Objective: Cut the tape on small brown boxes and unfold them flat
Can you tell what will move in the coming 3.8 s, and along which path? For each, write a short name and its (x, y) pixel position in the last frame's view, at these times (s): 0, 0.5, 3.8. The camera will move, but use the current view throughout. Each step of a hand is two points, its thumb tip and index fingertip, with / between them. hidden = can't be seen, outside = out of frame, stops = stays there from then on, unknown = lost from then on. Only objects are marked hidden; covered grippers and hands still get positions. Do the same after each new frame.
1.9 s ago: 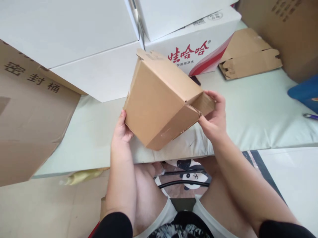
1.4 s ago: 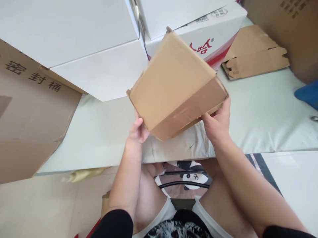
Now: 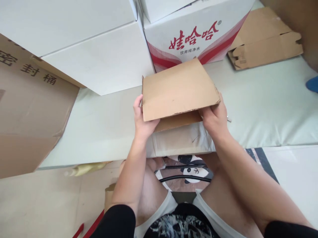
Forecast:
left hand: (164, 116)/(141, 96) (135, 113)/(131, 96) (174, 113)/(170, 106)
right hand: (200, 103)/(203, 90) (211, 101)/(207, 86) unknown

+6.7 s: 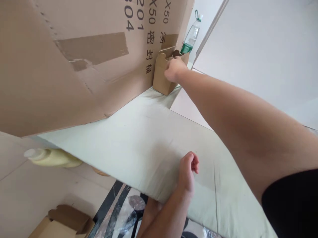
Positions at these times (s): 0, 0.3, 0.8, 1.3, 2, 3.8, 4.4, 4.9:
small brown cardboard box with clear tape: (168, 71) (167, 72) (187, 133) (237, 139) (308, 204) outside outside outside
left hand: (193, 155)/(196, 164) (206, 163)/(203, 172) (214, 178)/(211, 184) (215, 177)/(217, 180) (252, 175)/(235, 177) (308, 173)/(278, 181) (309, 180)/(274, 167) outside/(280, 175)
right hand: (165, 71)/(164, 69) (166, 76)/(163, 79) (259, 168)/(248, 172) (261, 183)/(268, 165) outside outside outside outside

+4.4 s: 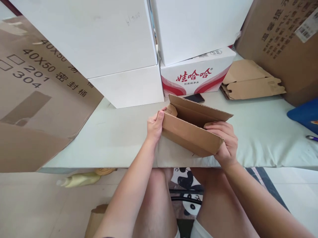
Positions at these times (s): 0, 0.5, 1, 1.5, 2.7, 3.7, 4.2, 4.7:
small brown cardboard box with clear tape: (194, 127) (195, 130) (194, 131) (192, 133) (194, 130) (187, 131) stops
white utility knife: (212, 126) (212, 126) (212, 126) (212, 126) (212, 126) (212, 126) (219, 119) hidden
left hand: (162, 110)/(167, 111) (166, 109)/(170, 114) (178, 105)/(185, 92) (184, 109)/(183, 109) (179, 137)/(182, 132) (187, 105)/(185, 106) (185, 103)/(186, 107) (186, 106)/(186, 106)
right hand: (215, 136)/(201, 135) (215, 142)/(202, 142) (201, 158)/(196, 155) (207, 161)/(211, 149) (208, 166)/(197, 157) (221, 135)/(220, 125) (220, 129)/(220, 129) unknown

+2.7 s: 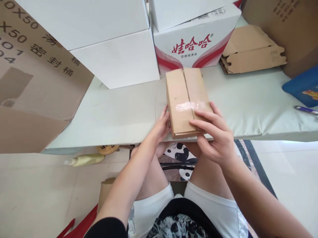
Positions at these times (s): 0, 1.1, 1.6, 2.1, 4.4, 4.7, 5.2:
small brown cardboard box with clear tape: (187, 102) (182, 107) stops
white utility knife: (206, 101) (206, 101) (213, 93) hidden (214, 112) (207, 113) (207, 114)
left hand: (173, 111)/(176, 109) (182, 79)/(180, 81) (179, 77)/(181, 82) (181, 80)/(181, 82) stops
right hand: (199, 132)/(189, 123) (214, 109)/(214, 100) (214, 103)/(214, 104) unknown

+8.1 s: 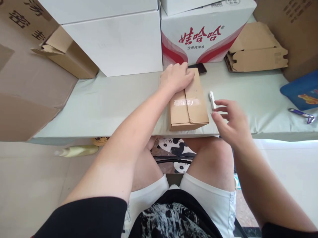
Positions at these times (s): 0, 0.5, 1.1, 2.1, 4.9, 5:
small brown cardboard box with clear tape: (188, 100) (177, 101) (182, 122) (176, 149) (175, 166) (175, 165)
left hand: (189, 72)/(189, 74) (175, 68)/(178, 66) (144, 121)/(141, 112) (153, 157)/(137, 130) (130, 139)/(147, 126) (128, 138)/(140, 122)
right hand: (209, 113)/(210, 104) (187, 124)/(192, 105) (215, 112)/(209, 114) (205, 151)/(207, 133) (204, 144)/(213, 130) (208, 149)/(204, 137)

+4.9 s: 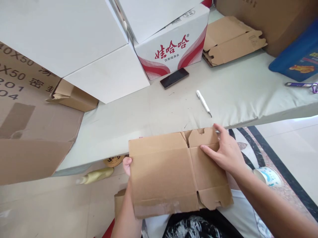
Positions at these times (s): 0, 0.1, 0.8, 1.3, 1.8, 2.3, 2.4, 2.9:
small brown cardboard box with clear tape: (179, 173) (179, 172) (306, 50) (232, 32) (212, 48) stops
small brown cardboard box: (74, 97) (74, 97) (74, 97) (74, 97) (74, 97) (74, 96) (74, 96) (68, 108)
left hand: (129, 156)/(145, 140) (127, 156)/(137, 137) (159, 120)/(158, 113) (161, 121)/(158, 114) (133, 125)/(136, 120) (71, 104)/(55, 98) (72, 104)/(55, 102) (51, 115)/(52, 116)
right hand: (201, 144)/(209, 128) (205, 149)/(203, 137) (292, 93)/(302, 88) (238, 36)/(236, 44) (154, 126)/(152, 120) stops

